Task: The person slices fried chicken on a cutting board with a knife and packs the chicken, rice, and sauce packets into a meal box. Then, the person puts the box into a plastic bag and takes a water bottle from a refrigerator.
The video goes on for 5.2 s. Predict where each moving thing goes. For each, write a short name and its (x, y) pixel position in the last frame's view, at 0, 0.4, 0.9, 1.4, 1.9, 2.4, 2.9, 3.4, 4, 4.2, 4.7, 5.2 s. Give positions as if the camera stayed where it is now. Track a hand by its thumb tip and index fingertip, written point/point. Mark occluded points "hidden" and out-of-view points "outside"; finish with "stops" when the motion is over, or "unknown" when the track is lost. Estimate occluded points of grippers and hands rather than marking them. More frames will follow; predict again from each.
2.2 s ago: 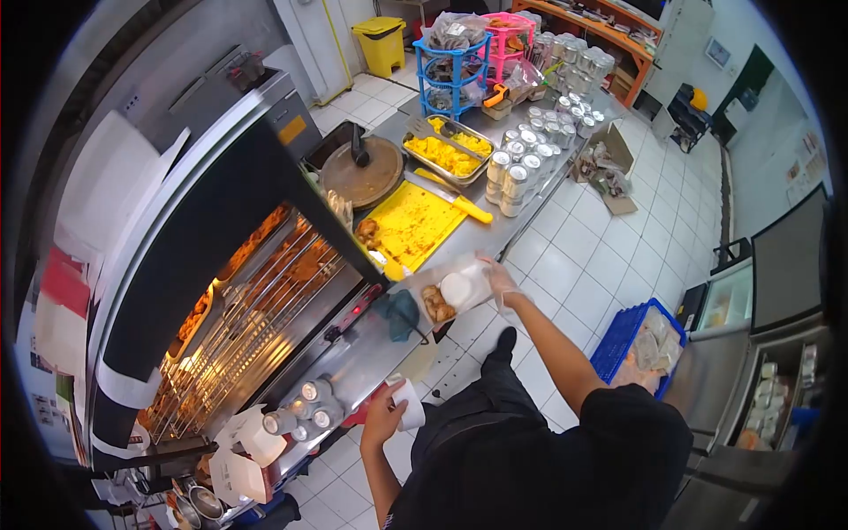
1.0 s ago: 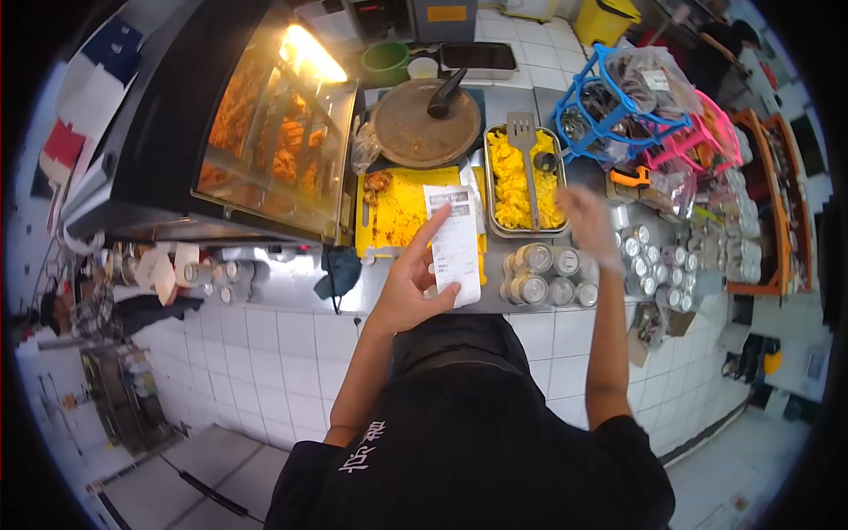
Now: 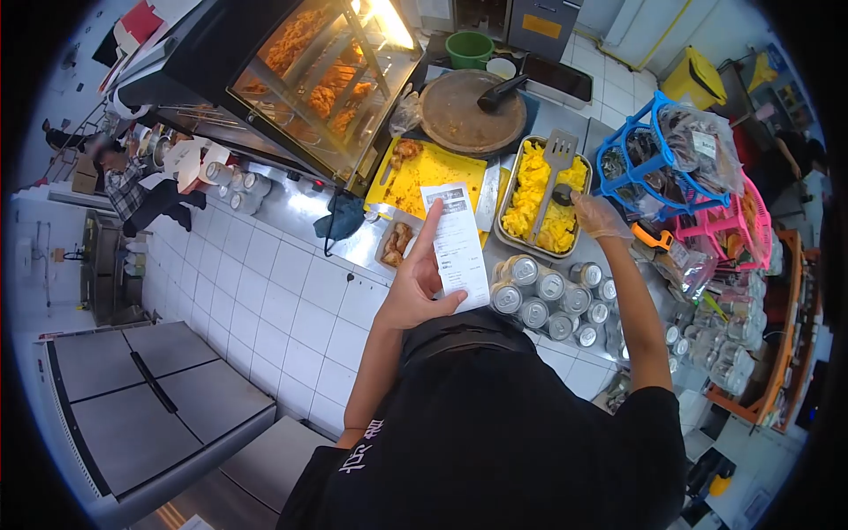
white paper receipt: (456, 246) (423, 240) (396, 232) (396, 227) (394, 233) (393, 236) (349, 239) (312, 246) (325, 241) (331, 241) (344, 238) (368, 242)
small dark scoop: (563, 195) (567, 209) (564, 207) (558, 214) (564, 209) (564, 213) (569, 200) (421, 262) (430, 260) (414, 266) (428, 270) (542, 194)
portion of scrambled egg: hidden hidden hidden hidden hidden hidden (570, 201) (426, 265) (429, 273) stops
left hand: (465, 296)/(437, 203) (424, 291)/(413, 200) (378, 279)/(391, 190) (380, 270)/(389, 189) (377, 274)/(380, 193) (374, 276)/(380, 199) (333, 274)/(333, 209) (299, 273)/(300, 223) (312, 268)/(316, 217) (317, 269)/(322, 217) (321, 262)/(338, 208) (340, 256)/(360, 205)
right hand: (576, 201)/(578, 205) (569, 214)/(579, 219) (559, 215)/(570, 205) (551, 221)/(565, 210) (562, 217)/(570, 209) (555, 214)/(569, 206) (575, 197)/(571, 212) (417, 261)/(421, 268) (435, 278)/(430, 247) (431, 280)/(415, 257) (439, 278)/(424, 267) (544, 213)/(545, 183)

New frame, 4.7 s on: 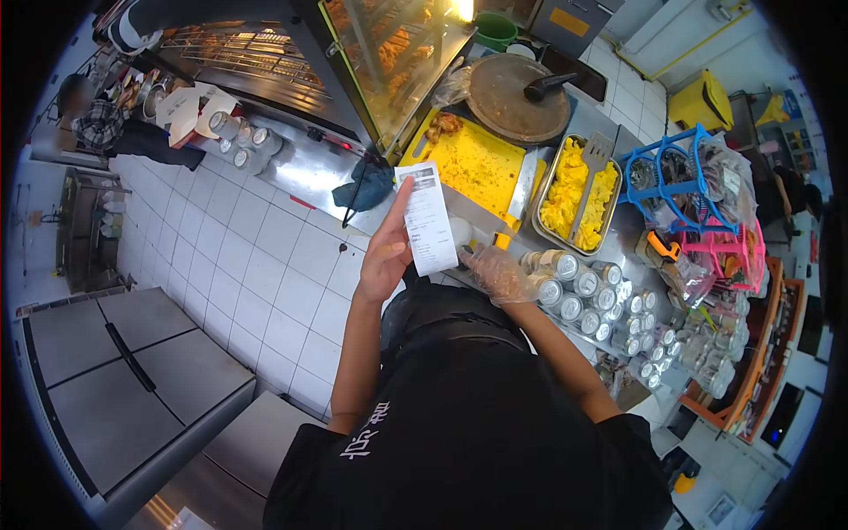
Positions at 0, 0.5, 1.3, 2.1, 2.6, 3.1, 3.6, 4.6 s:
white paper receipt: (427, 219) (457, 226) (540, 236) (546, 241) (620, 239) (579, 192) (576, 167) (490, 51)
small dark scoop: (466, 254) (592, 196) (603, 199) stops
left hand: (403, 246)/(412, 181) (434, 241)/(441, 182) (531, 258)/(522, 190) (543, 267)/(527, 204) (612, 284)/(627, 227) (585, 235)/(578, 176) (585, 216)/(571, 151) (509, 75)/(459, 14)
right hand: (480, 265)/(465, 251) (598, 216)/(602, 188) (742, 255)/(742, 255) (765, 268)/(764, 260) (678, 220)/(690, 219) (619, 198)/(635, 194) (601, 191)/(614, 172) (489, 293)/(504, 285)

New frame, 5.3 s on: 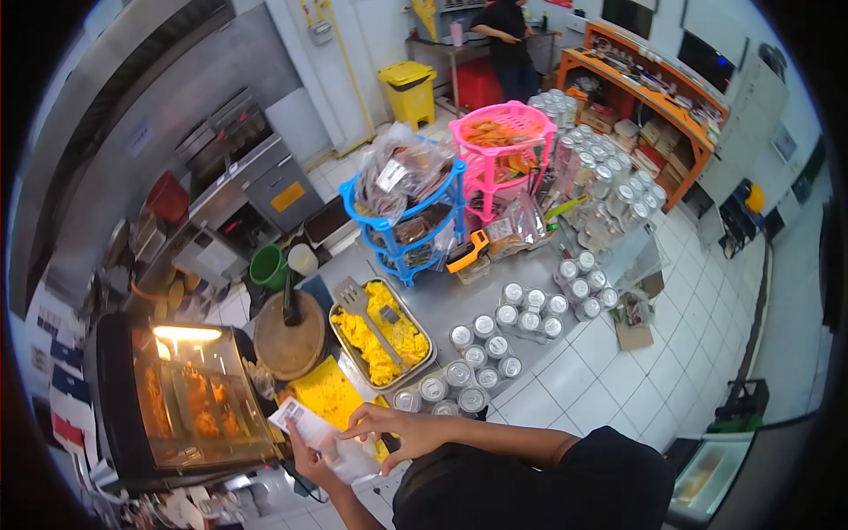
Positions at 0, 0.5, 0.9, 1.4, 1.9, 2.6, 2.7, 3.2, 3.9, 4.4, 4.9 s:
white paper receipt: (303, 425) (319, 452) (299, 473) (305, 522) outside (311, 519) (305, 513) (305, 494) (302, 503) (302, 501) (322, 502)
clear packet of red-brown sauce: hidden hidden hidden hidden hidden hidden (411, 148) (397, 141) (348, 467) (348, 475) (323, 480)
left hand: (329, 434)/(288, 418) (331, 457)/(298, 443) (306, 479)/(290, 465) (303, 529)/(293, 518) outside (307, 528)/(300, 516) (300, 523)/(292, 509) (303, 507)/(294, 493) (298, 511)/(292, 498) (300, 506)/(294, 493) (312, 492)/(316, 489)
right hand: (377, 461)/(350, 442) (374, 414)/(365, 408) (350, 420)/(346, 414) (269, 386)/(267, 383) (273, 383)/(268, 386) (401, 152)/(412, 140) (405, 154)/(415, 140) (394, 126)/(401, 122) (347, 465)/(341, 459) (346, 471)/(344, 467) (320, 463)/(324, 458)

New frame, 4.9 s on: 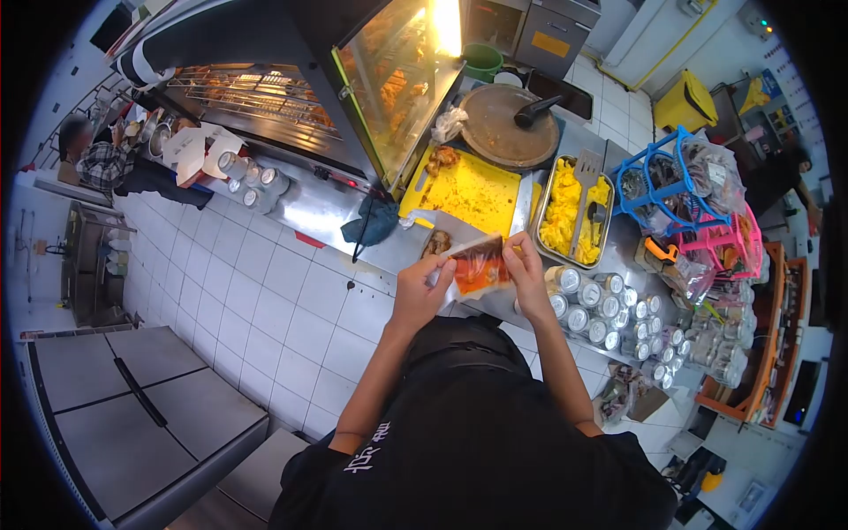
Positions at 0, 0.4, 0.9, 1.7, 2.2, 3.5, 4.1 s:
white paper receipt: (443, 282) (461, 306) (466, 276) (474, 281) (499, 266) stops
clear packet of red-brown sauce: (478, 268) (495, 281) (486, 265) (499, 264) (497, 279) stops
left hand: (452, 265)/(451, 265) (475, 278)/(475, 272) (477, 261)/(474, 262) (480, 272)/(477, 269) (492, 267)/(489, 263) (476, 269)/(475, 260) (494, 266)/(490, 263)
right hand: (501, 252)/(508, 252) (492, 269)/(489, 273) (494, 270)/(498, 272) (503, 290)/(493, 282) (498, 312)/(496, 308) (530, 270)/(532, 264) (526, 280)/(516, 271)

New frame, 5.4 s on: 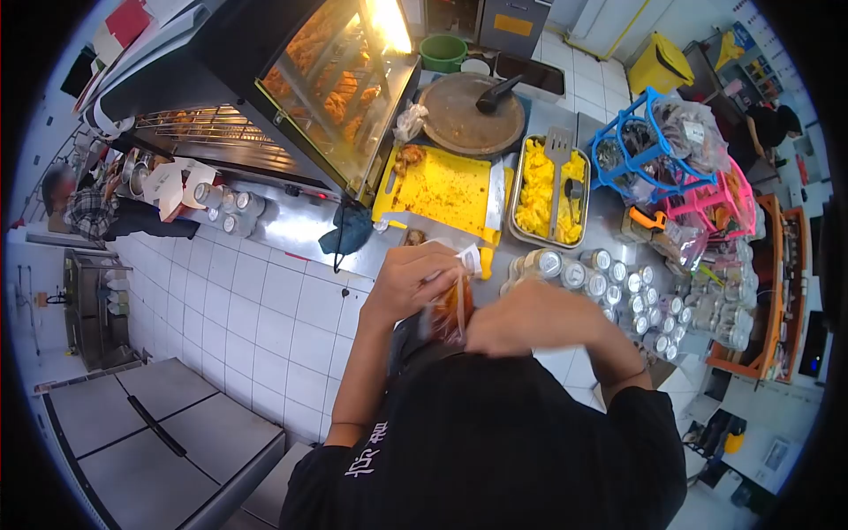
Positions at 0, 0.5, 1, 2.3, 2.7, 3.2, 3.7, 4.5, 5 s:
white paper receipt: (466, 261) (457, 259) (405, 248) (390, 259) (446, 253) (546, 247) (581, 245) (587, 237) (429, 257)
clear packet of red-brown sauce: (449, 310) (492, 271) (433, 254) hidden hidden hidden hidden hidden (434, 285)
small dark condiment sachet: hidden hidden hidden hidden hidden hidden hidden (630, 200) (609, 205)
left hand: (458, 273)/(457, 266) (455, 278)/(452, 270) (404, 250)/(402, 247) (369, 271)/(371, 229) (412, 243)/(422, 212) (530, 230)/(523, 203) (572, 230)/(560, 204) (582, 220)/(571, 196) (405, 261)/(385, 228)
right hand: (490, 347)/(486, 342) (500, 303)/(496, 300) (455, 257)/(456, 244) (438, 294)/(431, 286) (552, 286)/(539, 272) (700, 252)/(700, 245) (686, 224)/(685, 219) (637, 206)/(639, 199) (619, 206)/(616, 201)

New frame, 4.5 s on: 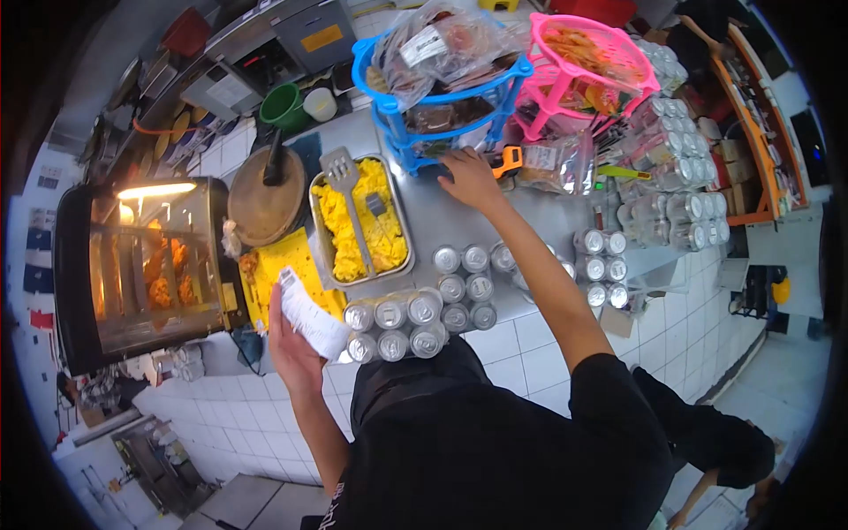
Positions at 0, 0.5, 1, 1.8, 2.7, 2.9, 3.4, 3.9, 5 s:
white paper receipt: (311, 315) (231, 387) (235, 378) (244, 318) (248, 333) (249, 329) (248, 334) (260, 329) (252, 337)
small dark condiment sachet: (445, 170) (366, 229) (288, 356) (288, 350) (288, 350) (288, 350) hidden hidden hidden
left hand: (272, 321)/(278, 286) (210, 404)/(202, 381) (226, 382)/(218, 368) (242, 335)/(248, 327) (268, 352)/(262, 334) (263, 344)/(261, 332) (271, 356)/(261, 334) (288, 356)/(271, 333) (275, 360)/(268, 338)
right hand: (453, 173)/(451, 163) (364, 232)/(363, 225) (289, 360)/(287, 358) (277, 340)/(284, 335) (327, 352)/(331, 342) (323, 385)/(319, 379) (303, 373)/(296, 359) (304, 355)/(320, 336) (315, 355)/(331, 339)

